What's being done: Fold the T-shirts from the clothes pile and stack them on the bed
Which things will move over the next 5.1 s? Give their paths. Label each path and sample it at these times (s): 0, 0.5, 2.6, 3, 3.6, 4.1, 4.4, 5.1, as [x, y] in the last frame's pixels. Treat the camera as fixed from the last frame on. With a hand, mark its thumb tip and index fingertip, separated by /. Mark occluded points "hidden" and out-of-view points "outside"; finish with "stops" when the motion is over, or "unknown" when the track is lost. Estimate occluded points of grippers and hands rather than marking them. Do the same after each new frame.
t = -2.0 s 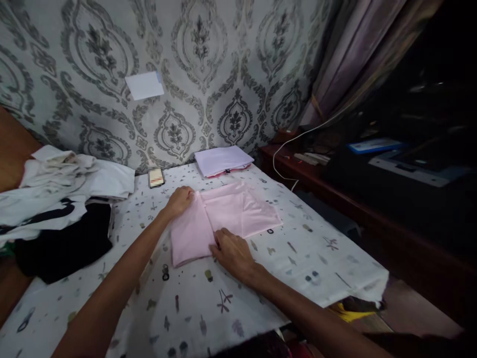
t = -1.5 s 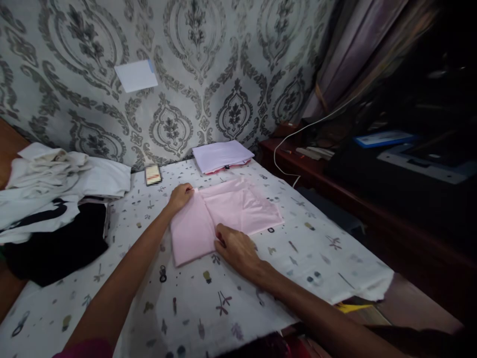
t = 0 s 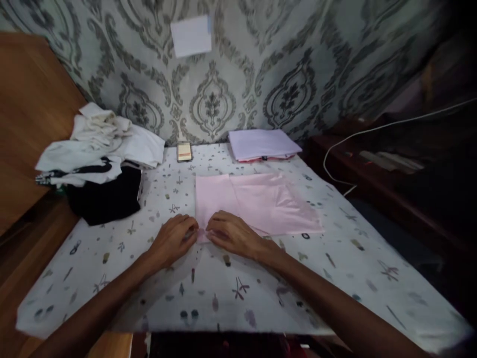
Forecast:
pink T-shirt: [253, 203] [255, 204] [282, 198] [279, 199] [272, 201] [278, 205] [268, 207] [278, 204]
left hand: [194, 227]/[197, 229] [203, 174]/[205, 172] [297, 192]/[290, 178] [302, 193]/[290, 180] [307, 204]/[298, 186] [301, 201]/[301, 189] [250, 166]/[251, 163] [255, 182]/[253, 183]
right hand: [208, 229]/[206, 230] [220, 190]/[222, 180] unknown

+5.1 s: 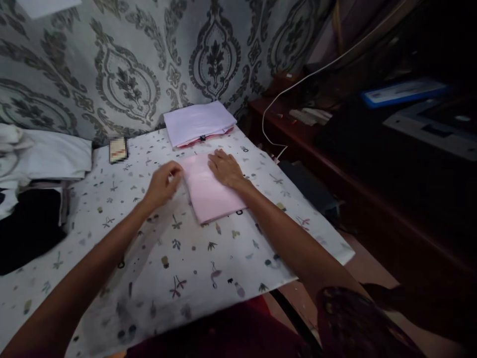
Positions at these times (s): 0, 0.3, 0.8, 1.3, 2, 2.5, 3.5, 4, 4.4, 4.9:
pink T-shirt: [213, 188] [211, 188] [215, 188] [214, 182] [216, 187] [191, 200] [193, 115] [189, 113] stops
left hand: [181, 174]/[182, 174] [203, 223]/[200, 221] [202, 219]/[204, 218] [231, 220]/[238, 200] [193, 201]/[190, 198] [169, 201]/[170, 194] [173, 124]/[171, 119] [191, 123]/[187, 117] [157, 179]/[162, 169] [64, 176]/[69, 169]
right hand: [209, 161]/[208, 155] [209, 161]/[208, 156] [194, 175]/[192, 166] [181, 170]/[178, 164] [209, 159]/[212, 155] [210, 171]/[214, 170] [216, 109]/[214, 107] [194, 122]/[192, 114] [194, 133]/[190, 130] [162, 204]/[153, 197]

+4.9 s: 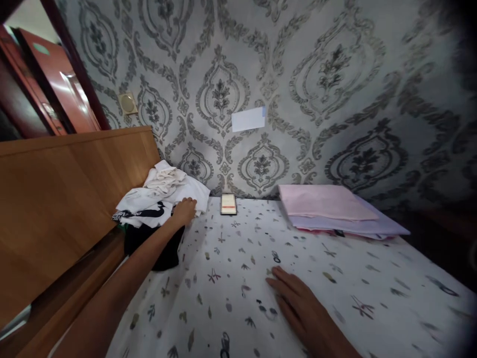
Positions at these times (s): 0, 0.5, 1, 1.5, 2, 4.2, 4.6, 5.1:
white T-shirt with small logo: [194, 194] [202, 204] [235, 248] outside [264, 340] [262, 313] [249, 307] [246, 300]
right hand: [280, 300]/[266, 281] [280, 299]/[269, 279] [304, 272]/[275, 252] outside outside unknown

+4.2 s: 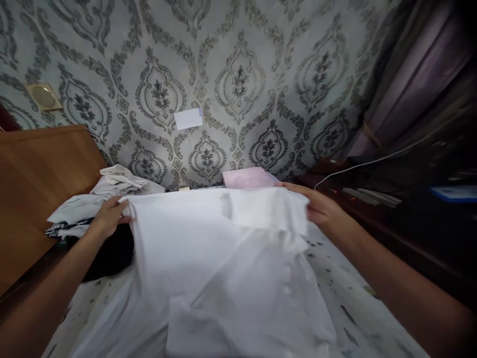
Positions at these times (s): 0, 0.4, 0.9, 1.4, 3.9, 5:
white T-shirt with small logo: [216, 268] [207, 270] [203, 264] [198, 275] [212, 294] [221, 256]
left hand: [132, 202]/[130, 202] [155, 212]/[156, 206] [132, 305]/[134, 288] [78, 341]/[68, 357] unknown

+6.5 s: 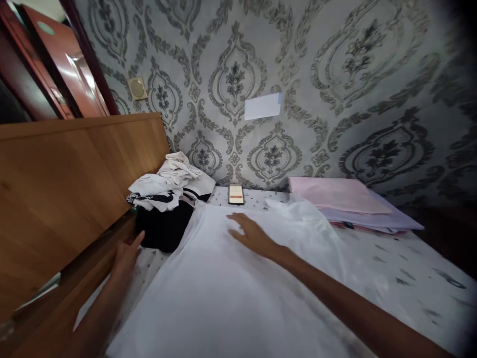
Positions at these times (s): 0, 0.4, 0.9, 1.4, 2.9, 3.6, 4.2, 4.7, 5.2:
white T-shirt with small logo: [250, 283] [250, 283] [250, 283] [250, 283] [240, 274] [248, 281] [252, 317] [252, 317] [247, 299]
pile of black and white clothes: [164, 204] [165, 199] [159, 201] [164, 190] stops
left hand: [144, 231]/[139, 232] [156, 213]/[155, 211] [146, 206]/[146, 202] [155, 200]/[156, 195] [174, 250]/[171, 250] [205, 243]/[209, 232] [207, 217]/[211, 211] [174, 258]/[179, 245] [129, 329]/[116, 335]
right hand: [230, 231]/[225, 218] [164, 222]/[171, 198] [156, 220]/[164, 202] unknown

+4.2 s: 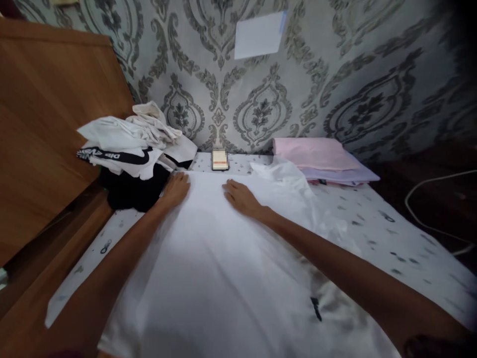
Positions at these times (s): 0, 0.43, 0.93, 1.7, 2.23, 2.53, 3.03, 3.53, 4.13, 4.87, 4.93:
white T-shirt with small logo: [235, 259] [235, 259] [232, 251] [227, 256] [232, 258] [228, 249] [228, 249] [228, 249] [228, 244] stops
left hand: [192, 184]/[195, 177] [158, 230]/[163, 216] [115, 311]/[103, 316] unknown
right hand: [226, 193]/[220, 189] [259, 227]/[251, 216] outside outside outside [282, 293]/[278, 259] [300, 249]/[294, 229] [265, 187]/[262, 179] [275, 181]/[269, 178] [287, 159]/[289, 156] [289, 157]/[294, 154]

